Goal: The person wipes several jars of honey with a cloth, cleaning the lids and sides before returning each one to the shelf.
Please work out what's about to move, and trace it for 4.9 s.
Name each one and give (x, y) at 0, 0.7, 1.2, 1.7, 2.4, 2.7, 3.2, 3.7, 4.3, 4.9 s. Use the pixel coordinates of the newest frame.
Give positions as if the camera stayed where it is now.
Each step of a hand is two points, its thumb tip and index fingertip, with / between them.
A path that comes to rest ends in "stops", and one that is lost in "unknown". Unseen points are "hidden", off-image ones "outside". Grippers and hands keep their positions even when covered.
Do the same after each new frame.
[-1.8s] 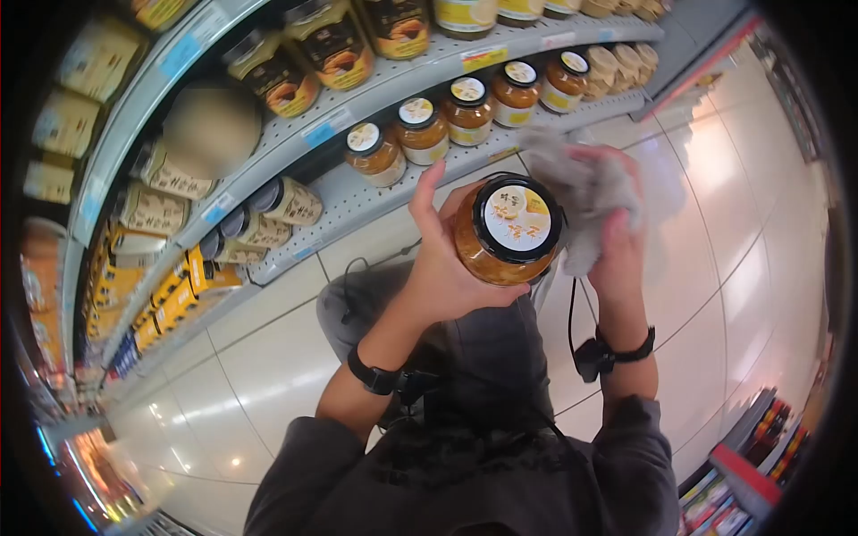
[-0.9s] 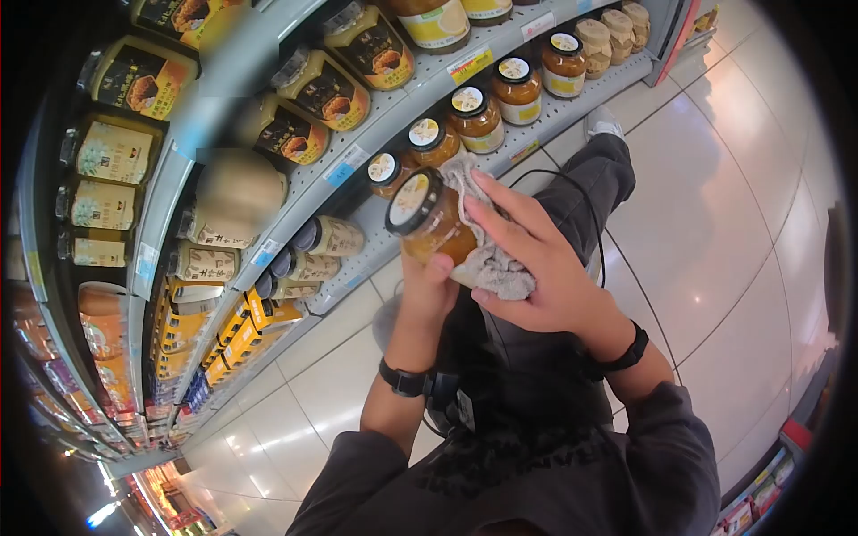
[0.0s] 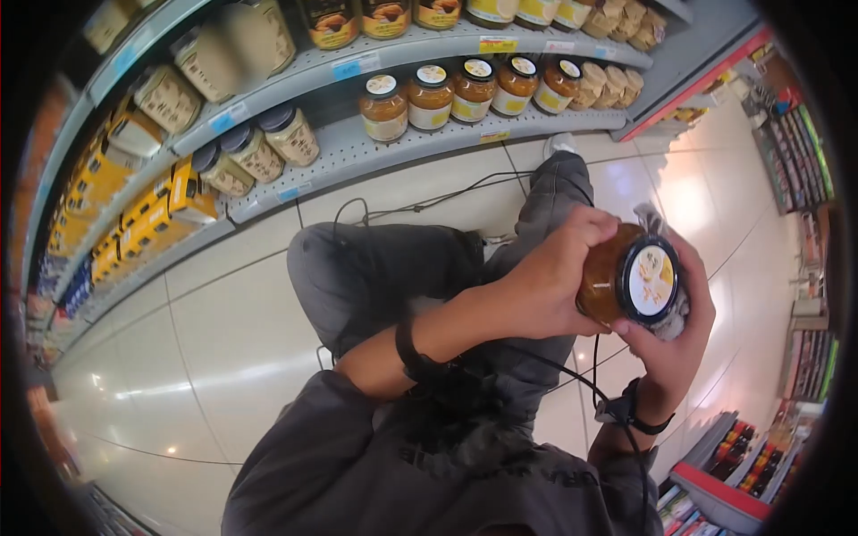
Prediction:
honey jar with black lid and yellow label: (627, 277) (564, 400) (477, 410) (495, 339) (406, 206) (402, 203) (416, 171) (432, 180) (433, 173) (438, 175)
gray cloth: (673, 301) (627, 438) (557, 419) (571, 325) (466, 177) (462, 171) (457, 151) (433, 154) (437, 157) (448, 169)
left hand: (605, 322)/(612, 224) (544, 426)/(593, 360) (484, 430)/(463, 336) (492, 379)/(486, 254) (426, 260)/(389, 140) (431, 265)/(373, 133) (438, 205)/(396, 139) (450, 207)/(409, 157) (447, 196)/(419, 158) (449, 197)/(425, 159)
right hand: (610, 325)/(660, 236) (555, 445)/(633, 345) (512, 450)/(486, 368) (530, 383)/(491, 278) (450, 248)/(400, 150) (437, 251)/(393, 139) (434, 183)/(438, 147) (430, 159)/(416, 140) (437, 148)/(423, 138) (441, 161)/(439, 155)

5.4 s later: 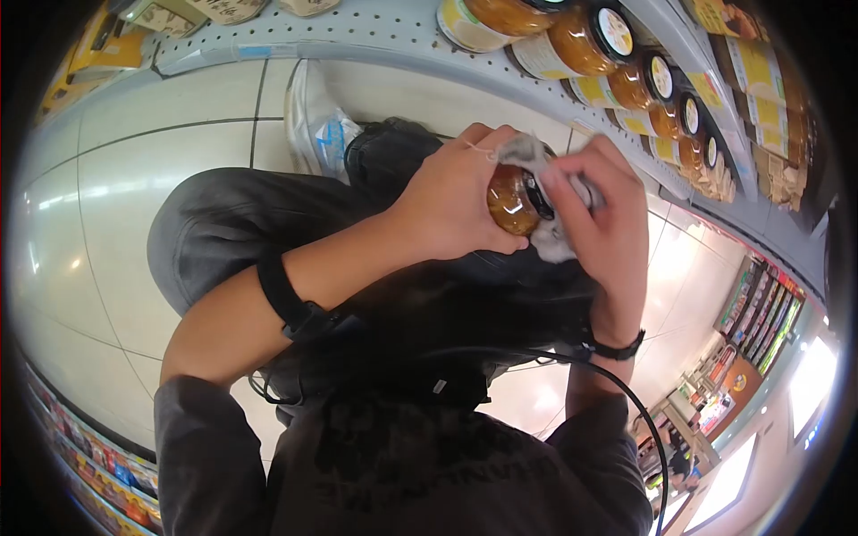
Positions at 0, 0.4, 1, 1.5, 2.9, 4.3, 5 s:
honey jar with black lid and yellow label: (520, 198) (515, 194) (506, 206) (507, 204) (503, 214) (515, 173) (490, 151)
gray cloth: (555, 208) (556, 218) (544, 224) (548, 217) (534, 242) (575, 210) (535, 186)
left hand: (515, 239)/(519, 150) (509, 241)/(510, 152) (507, 254)/(516, 162) (507, 251)/(519, 160) (503, 248)/(508, 168) (511, 235)/(491, 120) (515, 207)/(489, 102)
right hand: (548, 177)/(555, 170) (549, 194)/(561, 193) (538, 187)/(548, 183) (544, 186)/(556, 191) (538, 206)/(534, 188) (599, 188)/(597, 178) (562, 138)/(535, 118)

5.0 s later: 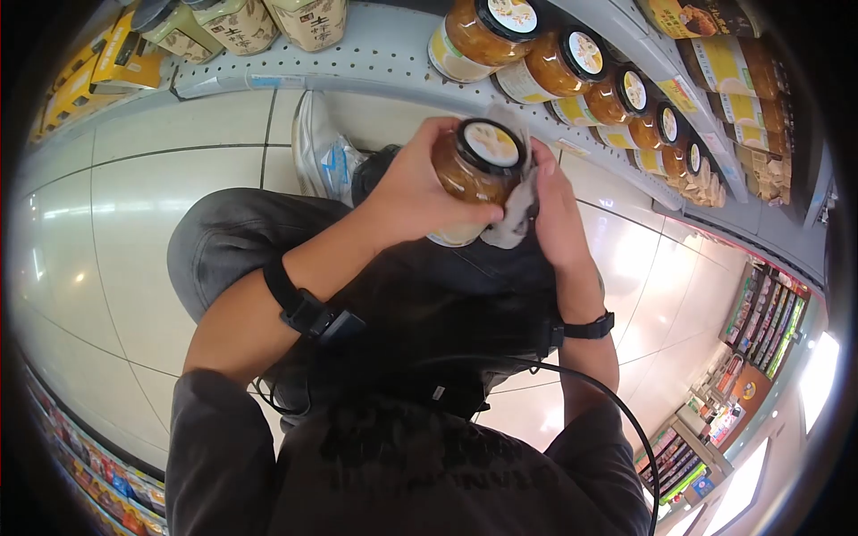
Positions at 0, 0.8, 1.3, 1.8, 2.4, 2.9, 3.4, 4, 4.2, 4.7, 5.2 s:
honey jar with black lid and yellow label: (475, 172) (461, 147) (460, 135) (465, 138) (497, 179) (434, 72) (389, 18) (405, 6) stops
gray cloth: (517, 201) (528, 216) (501, 225) (511, 224) (523, 291) (527, 242) (559, 207) (548, 192) (544, 195) (529, 198) (530, 202)
left hand: (498, 220)/(473, 128) (454, 104)/(459, 84) (432, 92)/(441, 81) (461, 128)/(445, 94) (498, 235)/(487, 125) (489, 143)/(415, 21) (437, 47)/outside (441, 33)/outside (441, 36)/outside (428, 45)/outside (421, 39)/outside
right hand: (539, 155)/(516, 140) (561, 160)/(525, 138) (551, 183)/(488, 152) (542, 191)/(536, 152) (557, 200)/(483, 192) (543, 206)/(516, 200) (566, 183)/(563, 150) (547, 174)/(549, 139) (542, 174)/(543, 140) (528, 179)/(527, 147) (528, 182)/(524, 151)

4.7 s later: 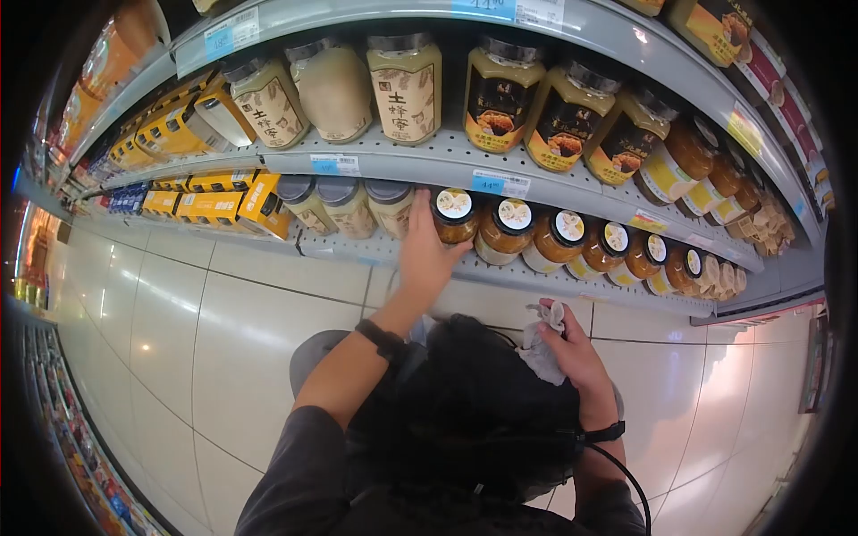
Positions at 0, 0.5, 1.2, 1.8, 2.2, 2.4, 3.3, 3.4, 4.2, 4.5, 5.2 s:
gray cloth: (543, 340) (542, 343) (545, 340) (543, 341) (540, 340) (541, 340) (567, 335) (562, 342) (530, 371) (558, 349) (513, 355)
honey jar with black lid and yellow label: (504, 229) (504, 229) (512, 227) (509, 228) (509, 245) (510, 248) (517, 369) (517, 362) (520, 353) (520, 355) (508, 358)
left hand: (469, 244)/(425, 191) (464, 240)/(447, 187) (524, 250)/(497, 192) (530, 252)/(497, 204) (527, 270)/(501, 218) (526, 274)/(504, 227) (525, 394)/(537, 344) (524, 392)/(535, 342) (520, 379)/(529, 333) (522, 382)/(527, 331) (515, 381)/(521, 335)
right hand: (539, 327)/(540, 304) (537, 328)/(536, 308) (537, 330)/(539, 308) (536, 335)/(537, 309) (533, 334)/(538, 309) (533, 335)/(538, 309) (571, 319)/(582, 300) (572, 330)/(572, 309) (537, 389)/(530, 370) (555, 349)/(554, 322) (516, 354)/(514, 335)

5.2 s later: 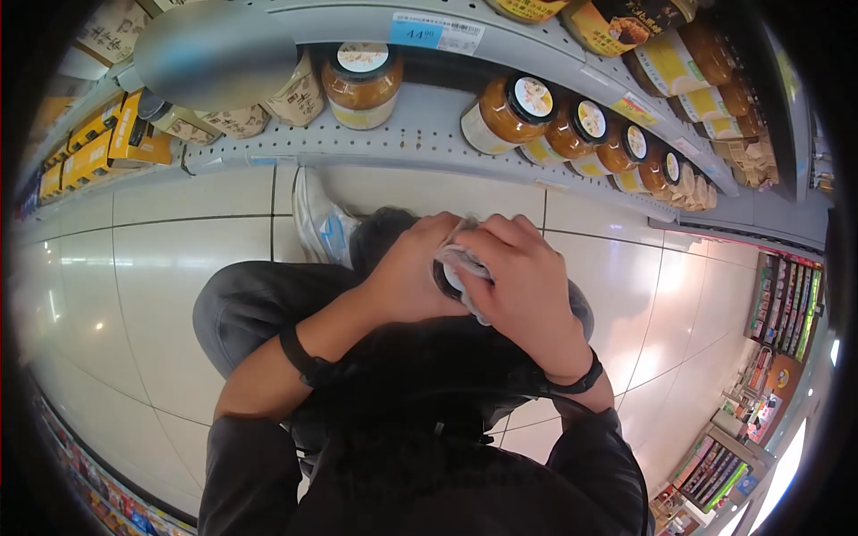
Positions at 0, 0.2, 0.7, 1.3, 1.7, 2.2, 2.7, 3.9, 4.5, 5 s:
gray cloth: (465, 275) (489, 286) (495, 303) (476, 307) (484, 282) (490, 271) (496, 261) (506, 235) (501, 242) (500, 279)
honey jar with black lid and yellow label: (456, 271) (469, 270) (469, 268) (469, 273) (459, 271) (459, 277) (466, 281) (441, 252) (438, 248) (448, 269)
left hand: (469, 304)/(472, 242) (475, 306)/(482, 239) (476, 306)/(484, 239) (475, 307)/(482, 241) (470, 308)/(476, 240) (473, 311)/(476, 249) (475, 311)/(477, 248) (452, 248)/(444, 197) (417, 206)/(428, 184) (436, 282)/(448, 197)
right hand: (468, 272)/(465, 248) (486, 297)/(479, 274) (487, 294)/(487, 273) (475, 303)/(477, 285) (484, 287)/(490, 271) (480, 285)/(484, 268) (506, 257)/(505, 245) (526, 207)/(509, 199) (507, 214)/(475, 209) (480, 218)/(453, 230)

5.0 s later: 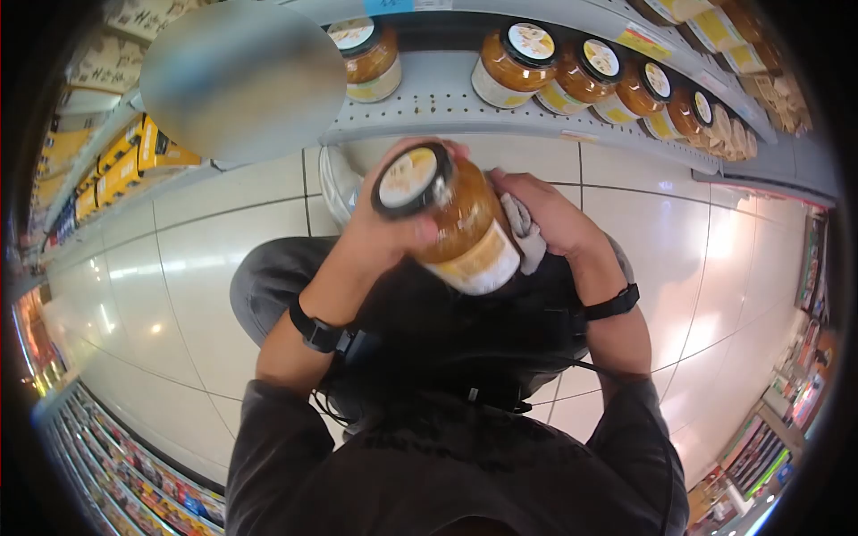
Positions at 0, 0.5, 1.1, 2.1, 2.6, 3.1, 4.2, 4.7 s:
gray cloth: (524, 233) (539, 254) (527, 231) (560, 189) (549, 207) (605, 156) (627, 136) (607, 140)
honey jar with black lid and yellow label: (449, 218) (482, 274) (482, 228) (515, 189) (525, 153) (436, 108) (458, 65) (458, 65)
left hand: (431, 231)/(446, 148) (395, 341)/(448, 202) (492, 292)/(486, 187) (494, 197)/(436, 91) (511, 141)/(435, 58) (461, 104)/(400, 51) (477, 56)/(431, 24) (471, 60)/(449, 33)
right hand: (494, 170)/(471, 187) (493, 206)/(454, 217) (517, 196)/(483, 167) (536, 133)/(494, 138) (541, 147)/(509, 154) (627, 139)/(623, 97) (612, 142)/(642, 95) (592, 149)/(618, 96)

